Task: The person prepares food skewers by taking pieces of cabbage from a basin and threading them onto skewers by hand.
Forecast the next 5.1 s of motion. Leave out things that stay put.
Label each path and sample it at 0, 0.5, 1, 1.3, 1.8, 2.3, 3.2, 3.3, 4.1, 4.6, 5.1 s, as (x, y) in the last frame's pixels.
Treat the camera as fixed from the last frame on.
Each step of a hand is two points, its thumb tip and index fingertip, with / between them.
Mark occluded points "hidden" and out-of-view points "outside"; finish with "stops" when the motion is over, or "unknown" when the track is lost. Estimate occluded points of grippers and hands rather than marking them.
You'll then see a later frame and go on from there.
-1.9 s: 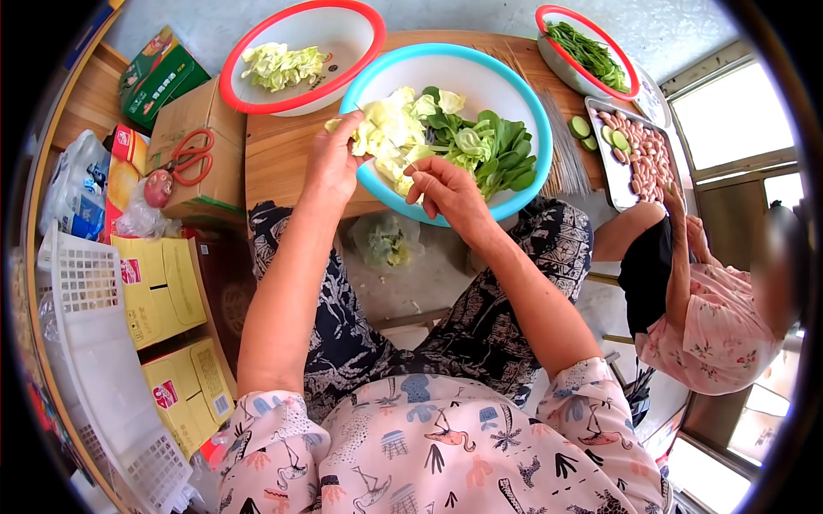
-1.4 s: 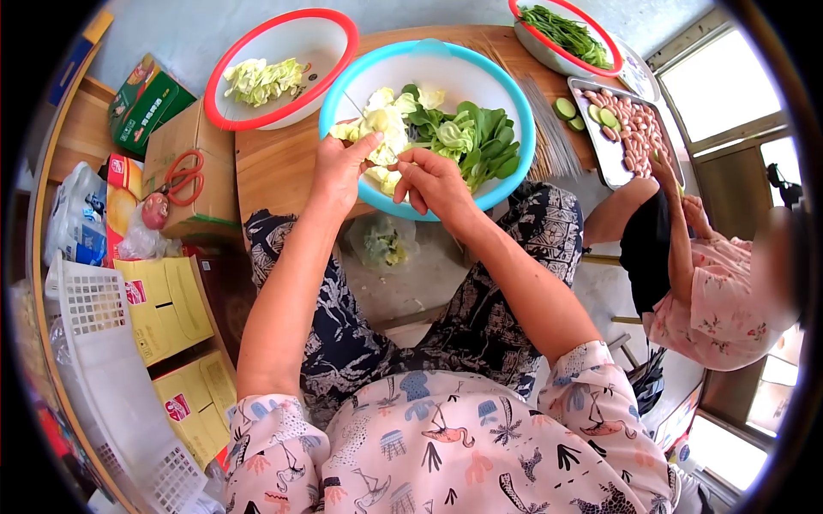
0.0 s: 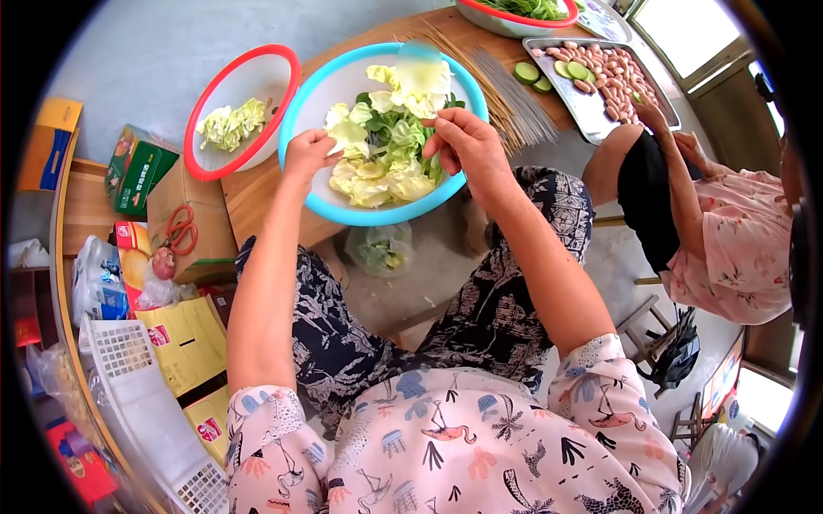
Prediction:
metal skewer loaded with cabbage: (418, 87) (425, 76) (463, 54) (470, 55) (468, 56) (456, 58) (329, 183) (328, 182) (324, 185) stops
left hand: (335, 142)/(333, 145) (330, 146)/(329, 145) (368, 96)/(362, 99) (379, 99)/(373, 102) (378, 97)/(368, 102) (379, 95)/(372, 100) (279, 152)/(279, 147) (281, 150)/(281, 147) (270, 144)/(277, 150) (269, 144)/(274, 151) (277, 143)/(281, 150)
right hand: (441, 120)/(426, 127) (442, 113)/(427, 118) (470, 95)/(457, 95) (479, 95)/(464, 94) (477, 96)/(462, 98) (467, 97)/(452, 100) (366, 197)/(363, 208) (364, 196)/(361, 207) (359, 200)/(357, 210) (354, 204)/(354, 217) (357, 207)/(355, 220)

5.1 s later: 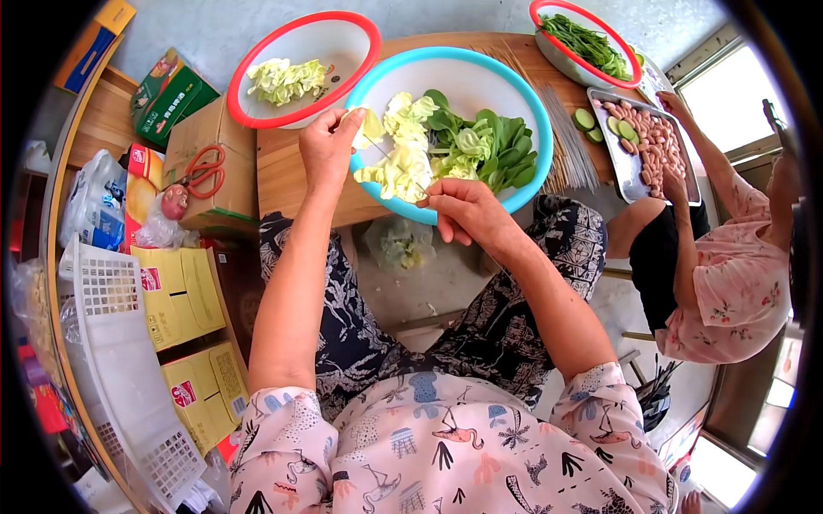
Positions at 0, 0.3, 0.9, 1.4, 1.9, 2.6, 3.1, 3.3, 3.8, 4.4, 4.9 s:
small pale cabbage piece: (368, 128) (377, 131) (364, 133) (359, 132) (351, 126) (353, 126) (359, 127) (359, 126) (365, 129) stops
left hand: (361, 110)/(360, 119) (372, 114)/(369, 122) (355, 112)/(356, 117) (350, 110)/(358, 114) (335, 110)/(342, 114) (339, 108)/(345, 115) (344, 107)/(349, 120) (345, 107)/(350, 118) (351, 109)/(356, 121) (348, 110)/(358, 112) (348, 113)/(360, 114)

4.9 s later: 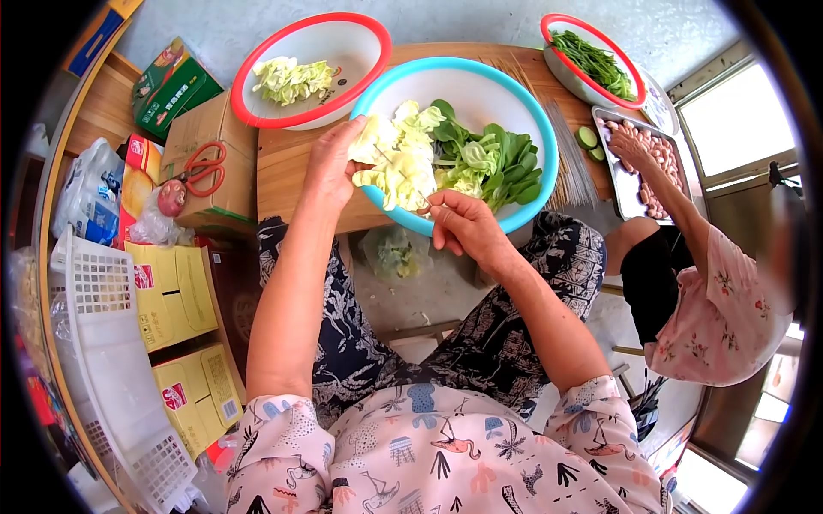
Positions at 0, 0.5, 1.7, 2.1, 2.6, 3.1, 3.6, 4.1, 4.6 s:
metal skewer loaded with cabbage: (401, 171) (401, 167) (402, 164) (396, 158) (397, 155) (406, 152) (429, 126) (454, 115) (317, 49)
small pale cabbage piece: (372, 140) (372, 140) (373, 139) (369, 142) (376, 140) (388, 128) (431, 97) (482, 86) (336, 14)
left hand: (360, 119)/(371, 121) (360, 119)/(372, 121) (359, 119)/(376, 117) (356, 116)/(371, 115) (356, 119)/(370, 120) (386, 125)/(386, 121) (401, 144)/(401, 149) (472, 242)/(470, 238) (325, 148)/(326, 145)
right hand: (433, 208)/(425, 216) (433, 208)/(423, 215) (431, 207)/(419, 212) (429, 201)/(424, 207) (432, 202)/(427, 204) (438, 193)/(433, 197) (454, 171)/(449, 174) (477, 159)/(469, 159) (475, 168)/(463, 163)

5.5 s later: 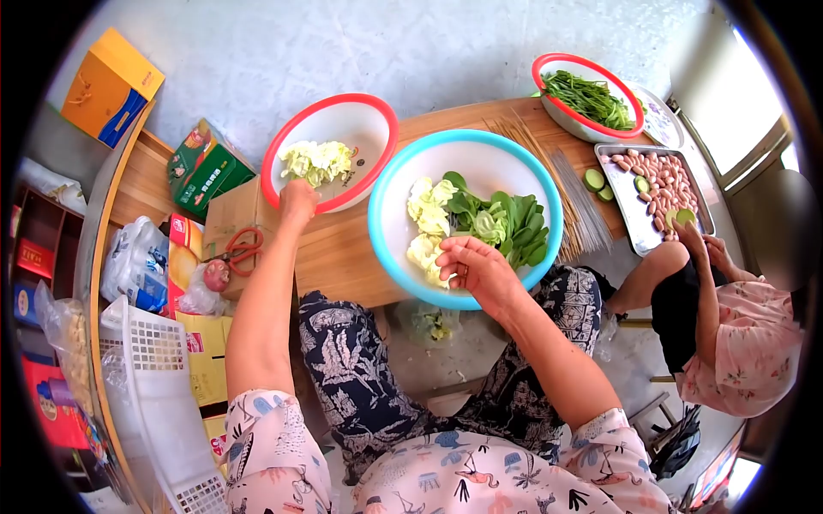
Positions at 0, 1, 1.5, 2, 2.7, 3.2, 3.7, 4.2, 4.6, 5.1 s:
thin metal skewer: hidden hidden hidden hidden (510, 235) (502, 229) (476, 235) (459, 242) (438, 289) (440, 299)
whitish crinkled cabbage leaf: hidden hidden hidden (432, 200) (432, 200) (427, 191) (422, 241) (426, 243) (375, 225) (359, 224)
left hand: (314, 197)/(311, 199) (377, 249)/(376, 249) (383, 250)/(381, 250) (465, 289)/(479, 282) (407, 212)/(409, 212) (409, 194)/(407, 191) (380, 215)/(382, 205) (411, 236)/(416, 230) (371, 226)/(374, 222) (357, 225)/(360, 220)
right hand: (457, 248)/(446, 248) (596, 249)/(597, 250) (598, 248)/(598, 249) (538, 322)/(534, 334) (513, 216)/(499, 225) (502, 219)/(489, 231) (474, 227)/(460, 228) (440, 246)/(441, 243) (439, 269)/(426, 280) (433, 295)/(420, 303)

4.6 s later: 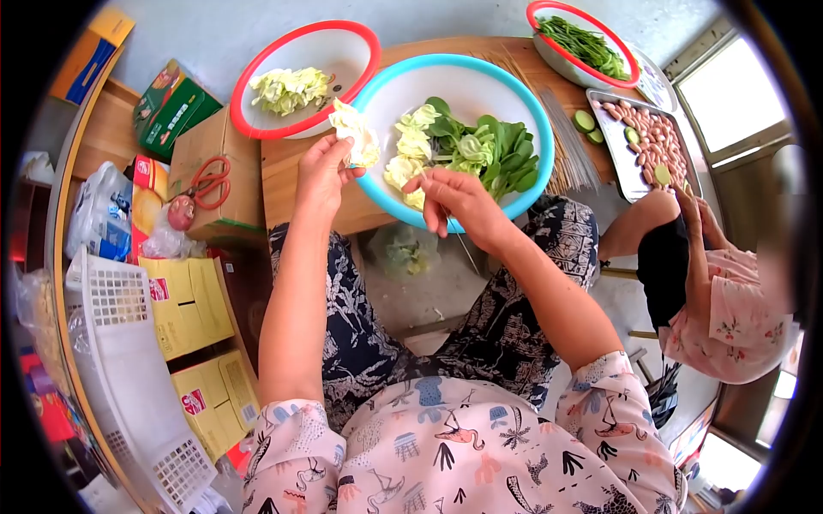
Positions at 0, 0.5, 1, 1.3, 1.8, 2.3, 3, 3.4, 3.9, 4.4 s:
thin metal skewer: (426, 203) (427, 216) (425, 216) (424, 216) (422, 215) (416, 217) (410, 215) (407, 216) (408, 222) (411, 223)
whitish crinkled cabbage leaf: (355, 134) (337, 132) (338, 131) (339, 131) (345, 133) (342, 137) (354, 143) (353, 144) (351, 145) (357, 142)
right hand: (427, 180)/(412, 193) (419, 211)/(404, 220) unknown

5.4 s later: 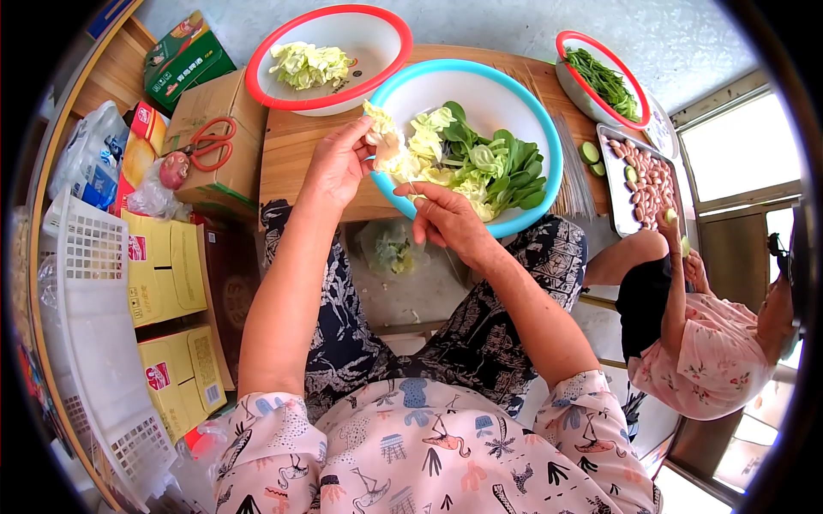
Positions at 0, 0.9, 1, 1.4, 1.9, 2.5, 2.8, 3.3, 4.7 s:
thin metal skewer: (422, 213) (421, 198) (422, 198) (426, 194) (513, 178) (530, 180) (521, 185) (530, 173) (483, 171)
whitish crinkled cabbage leaf: (385, 136) (387, 129) (387, 128) (403, 137) (517, 118) (535, 126) (525, 128) (542, 121) (459, 117)
narrow pale green cabbage leaf: hidden hidden hidden hidden (438, 142) (426, 136) (431, 114) (486, 134) (453, 154)
left hand: (364, 118)/(376, 120) (384, 122)/(388, 119) (393, 130)/(394, 124) (412, 145)/(410, 134) (416, 115)/(417, 117) (423, 134)/(414, 133) (422, 111)/(421, 106) (476, 127)/(473, 121) (450, 153)/(456, 152)
right hand: (419, 202)/(398, 194) (419, 193)/(408, 196) (420, 191)/(410, 194) (423, 184)/(412, 189) (516, 159)/(504, 160) (536, 165)/(522, 165) (527, 169)/(515, 170) (524, 157)/(523, 157) (471, 169)/(471, 171)

